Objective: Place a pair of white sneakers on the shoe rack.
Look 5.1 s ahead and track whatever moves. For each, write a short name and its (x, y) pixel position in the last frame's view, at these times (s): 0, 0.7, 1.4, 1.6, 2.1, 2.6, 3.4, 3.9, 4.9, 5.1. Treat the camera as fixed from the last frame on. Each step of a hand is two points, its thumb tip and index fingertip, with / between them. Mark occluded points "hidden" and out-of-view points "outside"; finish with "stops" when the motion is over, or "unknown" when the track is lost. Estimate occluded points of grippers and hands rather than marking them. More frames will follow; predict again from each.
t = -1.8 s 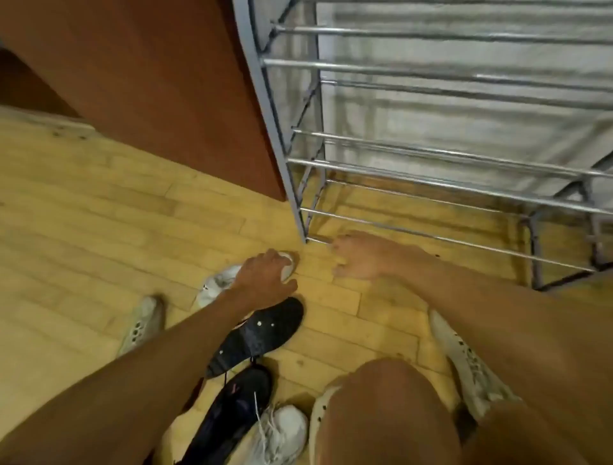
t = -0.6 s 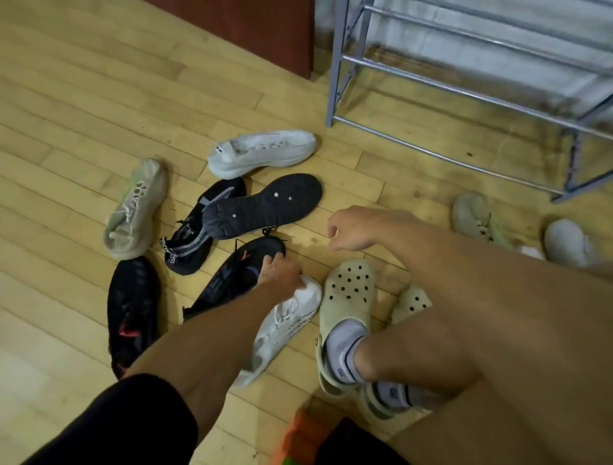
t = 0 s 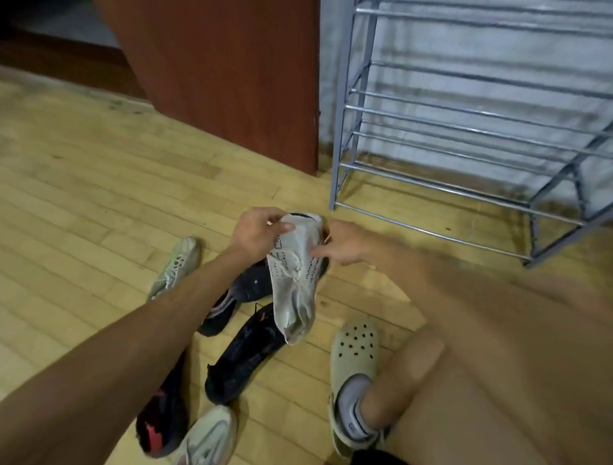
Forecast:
white knit sneaker with green heel stripe: (295, 276) (509, 101) outside (580, 278) (513, 313) (503, 304) (500, 293) (471, 250) (473, 216) (477, 214)
white knit sneaker with green heel stripe: (565, 333) (565, 333) (565, 333) (565, 333) (565, 333) (564, 338) (593, 323) (527, 253) (520, 218) (521, 218)
left hand: (293, 223)/(290, 220) (498, 147)/(486, 129) outside outside/(599, 319) (554, 340)/(542, 333) (524, 327)/(525, 318) (512, 313)/(513, 312) (475, 263)/(475, 261) (473, 222)/(469, 226) (479, 228)/(466, 227)
right hand: (304, 251)/(315, 246) outside outside outside outside (587, 368)/outside (611, 368)/outside (536, 280)/(539, 283) (521, 237)/(517, 246) (525, 249)/(521, 258)

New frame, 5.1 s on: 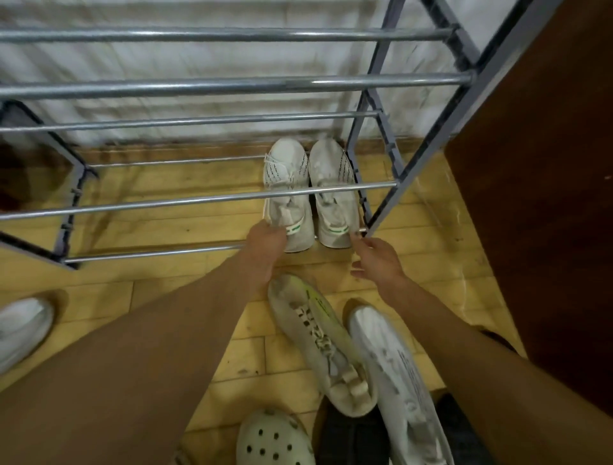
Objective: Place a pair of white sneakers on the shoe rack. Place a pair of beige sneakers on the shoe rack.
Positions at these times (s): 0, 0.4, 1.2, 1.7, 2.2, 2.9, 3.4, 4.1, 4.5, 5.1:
beige sneaker with lime accent: (321, 345) (321, 345) (316, 353) (209, 208) hidden hidden outside outside outside outside
left hand: (286, 228)/(276, 224) (295, 314)/(298, 315) (301, 398)/(297, 406) (250, 409)/(252, 335) unknown
right hand: (351, 233)/(353, 242) (352, 334)/(360, 328) (344, 389)/(353, 375) (329, 403)/(336, 285) unknown

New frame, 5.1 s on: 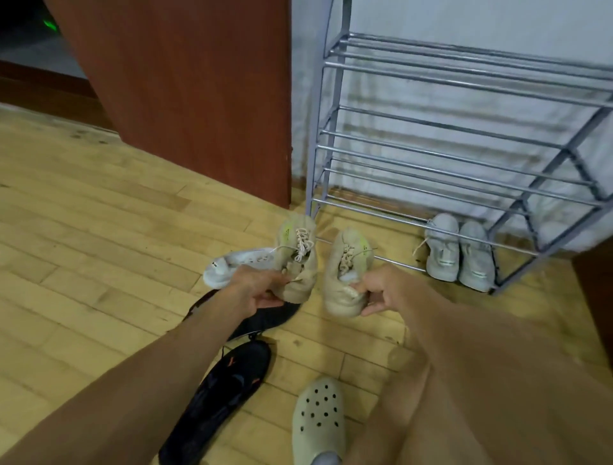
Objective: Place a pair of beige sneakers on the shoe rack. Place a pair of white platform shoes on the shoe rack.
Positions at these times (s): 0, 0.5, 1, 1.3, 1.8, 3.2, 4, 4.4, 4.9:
beige sneaker with lime accent: (347, 272) (374, 241) (368, 230) (367, 231) (369, 226) stops
beige sneaker with lime accent: (295, 258) (343, 227) (340, 218) stops
white platform shoe: (241, 267) (241, 267) (241, 267) (241, 267) (241, 267) (258, 273) (355, 84) (594, 79) outside
left hand: (294, 280)/(284, 276) (341, 249)/(329, 246) (332, 233)/(330, 232) (332, 233)/(327, 232) (291, 251)/(296, 254) (242, 282)/(230, 285) (342, 161)/(340, 147) (603, 197)/(589, 154) outside
right hand: (354, 291)/(356, 289) (374, 251)/(381, 254) (370, 238)/(374, 243) (368, 237)/(368, 244) (334, 253)/(330, 255) (303, 279)/(303, 282) (361, 163)/(366, 156) outside outside

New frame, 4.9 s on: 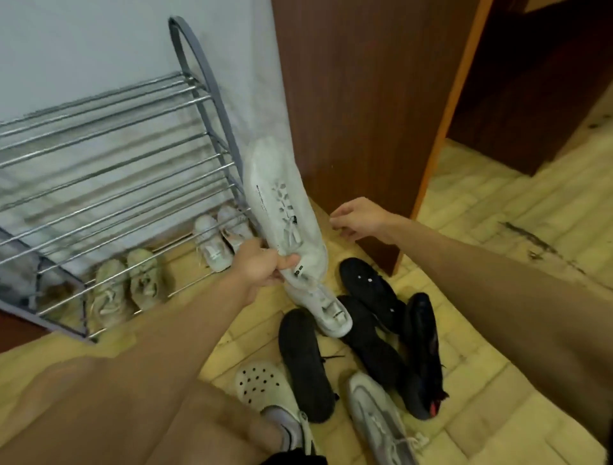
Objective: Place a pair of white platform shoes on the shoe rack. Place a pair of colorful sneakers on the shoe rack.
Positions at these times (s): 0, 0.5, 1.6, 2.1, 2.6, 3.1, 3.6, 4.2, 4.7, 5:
white platform shoe: (284, 217) (289, 302) (276, 311) (278, 291) (203, 240) (180, 211) stops
white platform shoe: (321, 305) (321, 305) (314, 306) (300, 269) (242, 228) (208, 196) (208, 197) (214, 201) stops
left hand: (301, 258)/(290, 244) (298, 335)/(290, 328) (284, 332)/(277, 333) (286, 313)/(272, 314) (206, 253)/(201, 257) (178, 221)/(173, 218) (179, 219)/(177, 221) (257, 247)/(250, 241) (371, 351)/(368, 340) (369, 379)/(367, 364)
right hand: (329, 219)/(328, 220) (362, 292)/(361, 293) (327, 327)/(335, 322) (318, 298)/(321, 293) (263, 246)/(267, 242) (222, 210)/(226, 205) (218, 205)/(224, 209) (287, 249)/(289, 245) (386, 362)/(385, 364) (398, 445)/(414, 441)

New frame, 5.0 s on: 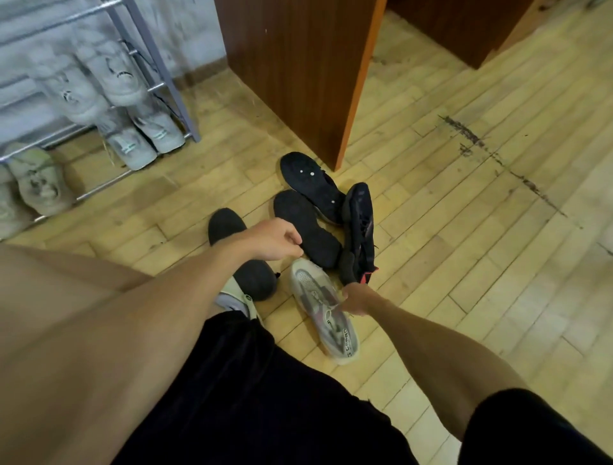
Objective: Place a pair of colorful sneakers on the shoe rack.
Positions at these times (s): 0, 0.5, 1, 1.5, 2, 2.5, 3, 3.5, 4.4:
colorful cream, gray and pink sneaker: (324, 311) (324, 311) (311, 284) (216, 145) outside outside outside outside outside
left hand: (305, 250)/(304, 240) (277, 243)/(276, 236) (268, 245)/(270, 241) (216, 178)/(216, 179) outside outside outside outside outside
right hand: (333, 308)/(347, 305) (327, 315)/(332, 291) (317, 290)/(323, 280) (224, 148)/(222, 143) outside outside outside outside outside

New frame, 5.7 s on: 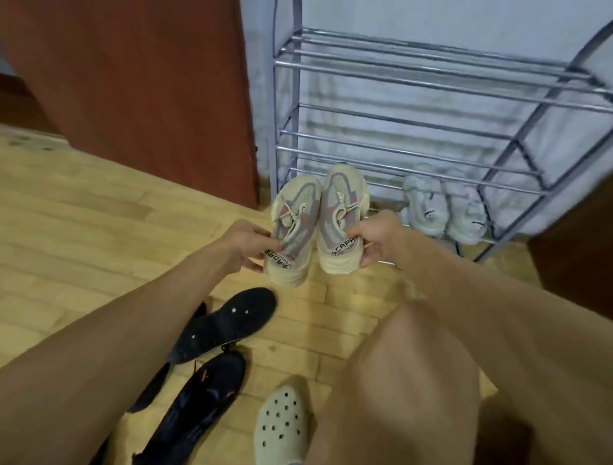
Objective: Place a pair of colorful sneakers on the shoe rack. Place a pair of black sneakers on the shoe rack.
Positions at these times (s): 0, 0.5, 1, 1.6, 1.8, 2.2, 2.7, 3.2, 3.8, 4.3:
colorful cream, gray and pink sneaker: (342, 219) (353, 184) (349, 186) (345, 193) stops
colorful cream, gray and pink sneaker: (292, 230) (315, 182) (315, 182) (312, 187) stops
black sneaker with orange marks: (192, 410) (192, 410) (192, 410) (192, 410) (192, 410) (192, 410) (192, 410) (190, 425) (208, 252) (477, 100)
left hand: (286, 250)/(276, 242) (312, 188)/(301, 181) (310, 182)/(308, 184) (249, 213)/(252, 214) (199, 266)/(207, 265) (141, 382)/(144, 390) (166, 454)/(153, 426) outside/(160, 447) (190, 316)/(190, 293) (453, 175)/(447, 155)
right hand: (346, 241)/(351, 239) (350, 199)/(356, 196) (350, 192)/(353, 198) (285, 222)/(290, 221) (242, 262)/(250, 256) (178, 355)/(188, 344) (201, 379)/(203, 372) (215, 376)/(217, 369) (211, 278)/(223, 268) (476, 151)/(462, 142)

